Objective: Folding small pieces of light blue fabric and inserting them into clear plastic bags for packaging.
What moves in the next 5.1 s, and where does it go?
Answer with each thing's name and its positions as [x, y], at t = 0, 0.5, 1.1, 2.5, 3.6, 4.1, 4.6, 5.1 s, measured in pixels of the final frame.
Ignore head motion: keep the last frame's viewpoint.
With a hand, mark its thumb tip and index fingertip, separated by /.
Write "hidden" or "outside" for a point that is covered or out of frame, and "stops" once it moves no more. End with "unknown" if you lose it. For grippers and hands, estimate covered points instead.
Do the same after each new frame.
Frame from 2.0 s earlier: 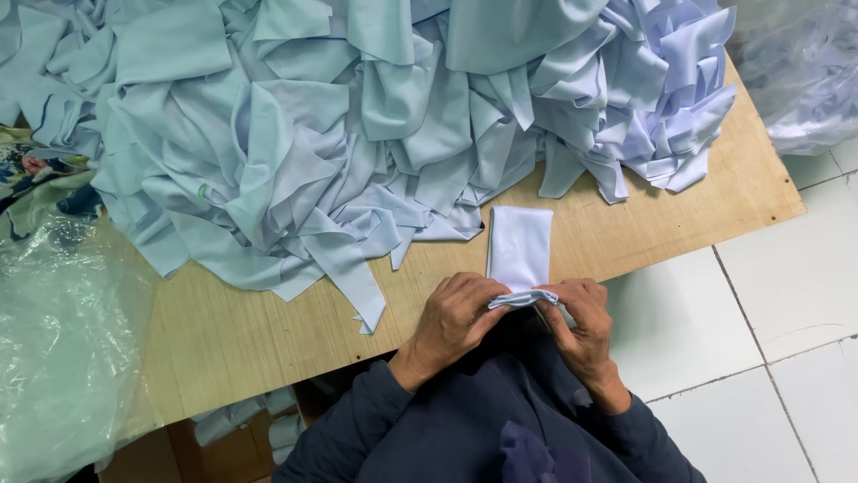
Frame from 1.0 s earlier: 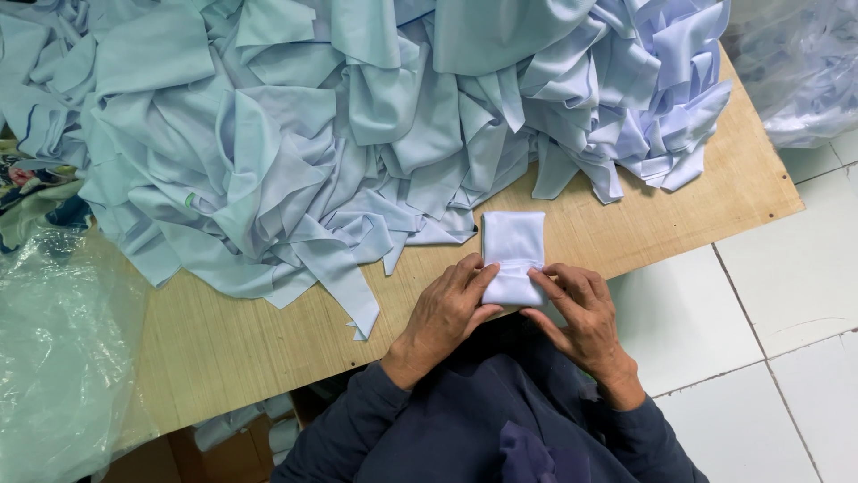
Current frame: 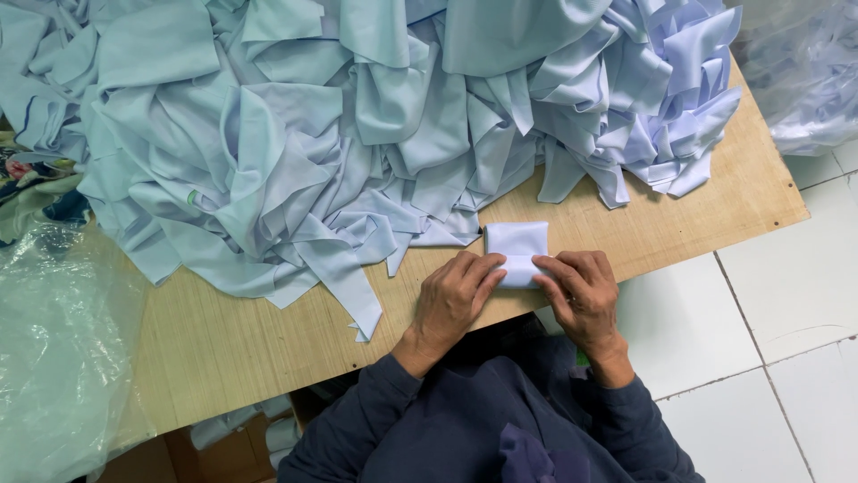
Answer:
light blue fabric piece: [517, 256] [518, 263] [524, 260] [365, 296] [399, 287] [418, 277] [415, 282] [352, 322]
clear plastic bag: hidden hidden hidden hidden [95, 296] [255, 368] [262, 357] [237, 369]
left hand: [504, 273]/[500, 258] [503, 280]/[499, 250] [519, 271]/[518, 236] [362, 325]/[345, 296] [147, 324]/[148, 316] [330, 379]/[322, 382] [349, 323]/[339, 321] [328, 338]/[320, 334]
right hand: [536, 272]/[539, 255] [531, 284]/[544, 257] [539, 244]/[538, 230] [384, 309]/[360, 261] [413, 295]/[388, 259] [437, 280]/[412, 240] [428, 291]/[424, 259] [377, 321]/[372, 305]

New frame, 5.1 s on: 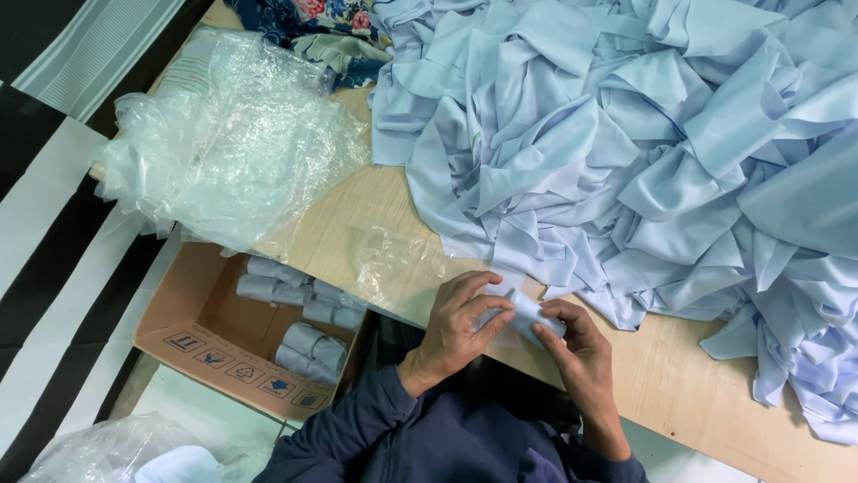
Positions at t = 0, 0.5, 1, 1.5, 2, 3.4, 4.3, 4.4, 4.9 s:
light blue fabric piece: [530, 315] [519, 294] [468, 270] [432, 257] [391, 242] [343, 216] stops
clear plastic bag: [426, 278] [429, 279] [431, 279] [418, 272] [406, 267] [387, 254] [365, 256] stops
light blue fabric piece: hidden hidden hidden hidden hidden hidden [635, 298] [642, 317] [673, 350]
left hand: [513, 312]/[508, 305] [511, 322]/[522, 300] [509, 318]/[518, 293] [478, 301]/[487, 281] [436, 285]/[435, 243] [419, 268]/[398, 218] [549, 289]/[562, 261] [576, 292]/[593, 265] [689, 325]/[716, 286]
right hand: [539, 329]/[543, 315] [520, 305]/[528, 284] [539, 280]/[537, 259] [507, 264]/[511, 228] [474, 256]/[473, 221] [541, 201]/[528, 179] [711, 347]/[704, 326] [730, 379]/[712, 341] [712, 390]/[744, 361]

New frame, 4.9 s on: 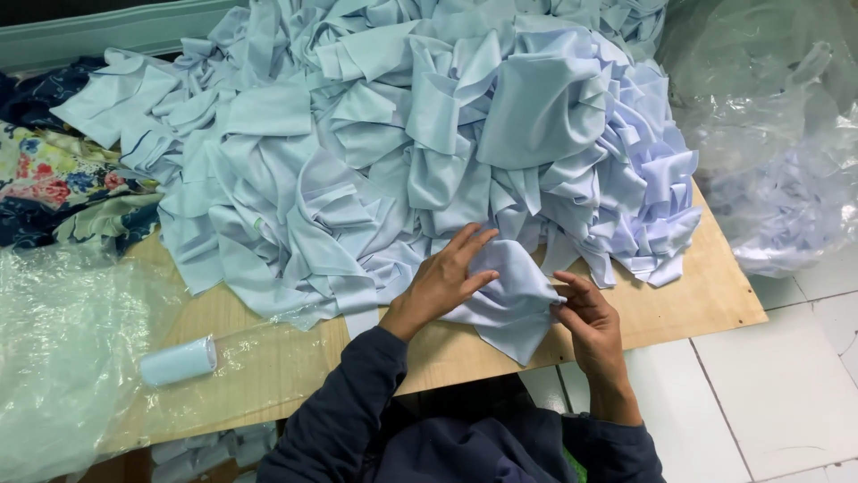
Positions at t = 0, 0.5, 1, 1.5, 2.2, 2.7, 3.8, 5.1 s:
light blue fabric piece: [507, 298] [510, 280] [524, 281] [482, 316] [467, 314] [459, 320] [476, 320] [474, 317]
left hand: [497, 274]/[498, 232] [514, 252]/[523, 244] [458, 290]/[465, 301] [407, 321]/[421, 316] [398, 308]/[401, 274] [407, 313]/[399, 273] [415, 305]/[420, 290] [437, 390]/[435, 353]
right hand: [556, 308]/[561, 272] [543, 305]/[555, 268] [622, 303]/[628, 283] [563, 338]/[549, 328] [515, 353]/[510, 344] [504, 300]/[511, 295] [514, 267]/[523, 277] [563, 293]/[562, 280]

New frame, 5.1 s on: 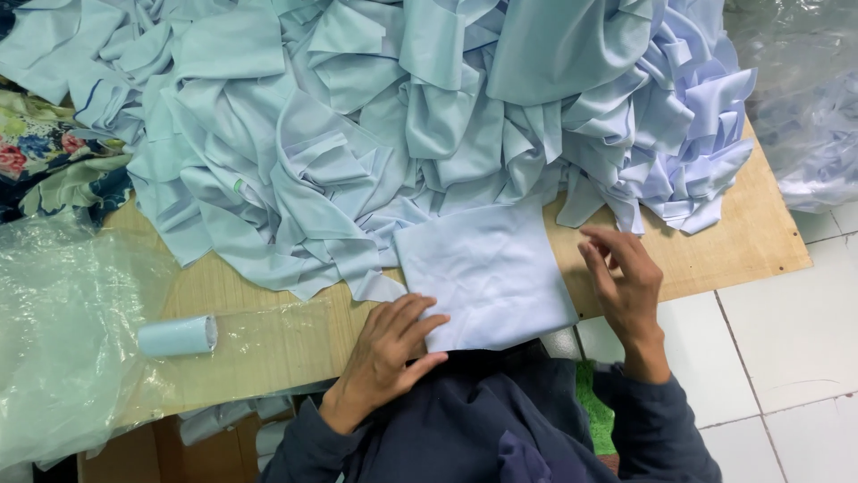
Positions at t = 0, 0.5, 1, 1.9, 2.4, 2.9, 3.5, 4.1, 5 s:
left hand: [447, 355]/[443, 317] [436, 353]/[443, 342] [435, 356]/[439, 346] [428, 342]/[432, 333] [423, 335]/[428, 327] [423, 315]/[425, 307] [418, 303]/[419, 291] [420, 289]/[418, 275] [420, 271]/[422, 264]
right hand: [585, 245]/[585, 231] [596, 334]/[577, 322] [577, 324]/[565, 318] [555, 322]/[545, 326] [570, 309]/[568, 317] [544, 278]/[544, 265] [528, 255]/[539, 228] [528, 234]/[544, 216] [546, 258]/[544, 250]

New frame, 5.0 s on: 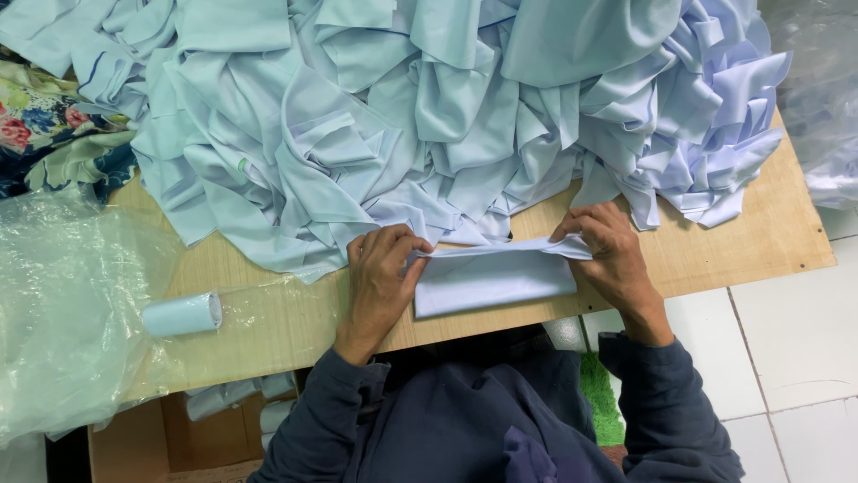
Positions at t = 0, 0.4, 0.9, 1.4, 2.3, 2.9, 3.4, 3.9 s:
left hand: [426, 258]/[428, 251] [417, 286]/[434, 278] [501, 293]/[511, 277] [515, 291]/[519, 264] [499, 276]/[514, 243] [496, 266]/[503, 251] [494, 265]/[499, 235] [491, 258]/[498, 239]
right hand: [556, 249]/[554, 240] [567, 285]/[557, 277] [583, 293]/[551, 279] [547, 271]/[575, 255] [517, 282]/[531, 233] [518, 292]/[540, 264] [523, 270]/[520, 256] [535, 264]/[530, 256]

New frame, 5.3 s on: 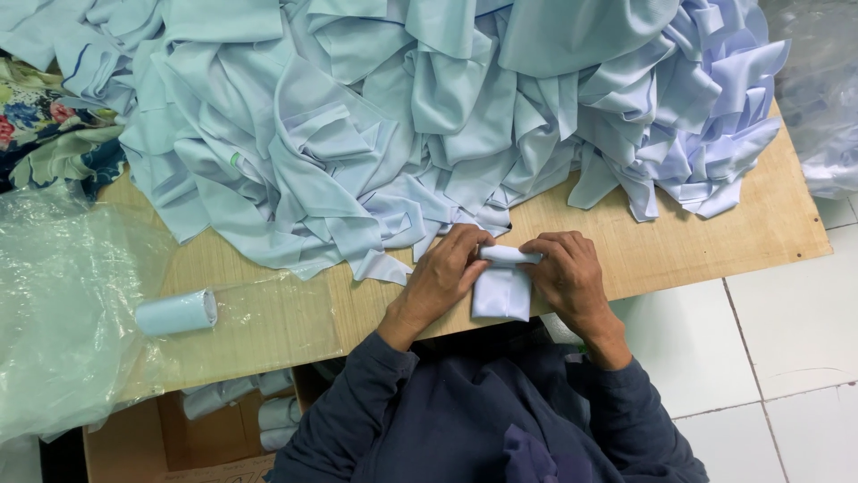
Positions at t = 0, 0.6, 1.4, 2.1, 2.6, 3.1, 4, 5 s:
clear plastic bag: [237, 325] [237, 325] [237, 325] [237, 325] [237, 325] [235, 325] [220, 336] [247, 336]
light blue fabric piece: [503, 282] [502, 285] [498, 290] [503, 305] [441, 329] [372, 314] [284, 329] [254, 356]
left hand: [487, 262]/[491, 240] [475, 285]/[491, 272] [503, 305]/[503, 263] [499, 327]/[500, 313] [428, 345]/[435, 332] [313, 333]/[302, 336] [289, 340]/[283, 339] [206, 351]/[172, 328]
right hand: [526, 263]/[525, 245] [537, 286]/[520, 280] [503, 294]/[505, 279] [511, 314]/[508, 299] [457, 338]/[444, 319] [394, 323]/[383, 322] [318, 320]/[305, 311] [270, 364]/[259, 338]

